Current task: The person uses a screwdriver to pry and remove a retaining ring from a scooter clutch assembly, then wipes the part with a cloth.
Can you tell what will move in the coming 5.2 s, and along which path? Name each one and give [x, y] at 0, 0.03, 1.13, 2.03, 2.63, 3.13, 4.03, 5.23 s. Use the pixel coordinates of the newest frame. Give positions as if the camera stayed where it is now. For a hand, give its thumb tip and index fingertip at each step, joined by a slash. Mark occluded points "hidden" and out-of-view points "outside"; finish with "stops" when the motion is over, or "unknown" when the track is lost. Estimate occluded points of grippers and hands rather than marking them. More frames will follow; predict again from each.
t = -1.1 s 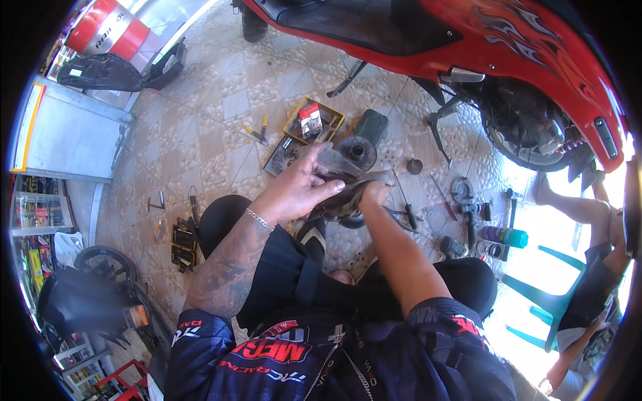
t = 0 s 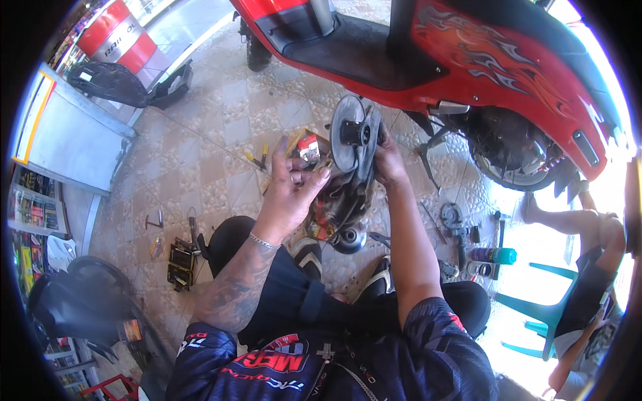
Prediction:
round metal clutch pulley with hub: [349, 133] [349, 133] [305, 156] [332, 170] [336, 177] [334, 182] [331, 187] [337, 192]
dirty grey cloth rag: [353, 185] [352, 186] [340, 181] [371, 194] [362, 203] [359, 206] [357, 208] [358, 212]
left hand: [326, 175]/[287, 145] [324, 173]/[287, 141] [259, 184]/[294, 144] [297, 188]/[317, 149] [314, 204]/[325, 151] [312, 219]/[324, 153] [307, 217]/[324, 161] [319, 225]/[327, 162]
right hand: [364, 142]/[366, 120] [360, 139]/[361, 116] [330, 144]/[345, 101] [363, 198]/[366, 150] [356, 202]/[360, 163] [350, 206]/[356, 165] [348, 208]/[350, 172] [361, 208]/[354, 183]

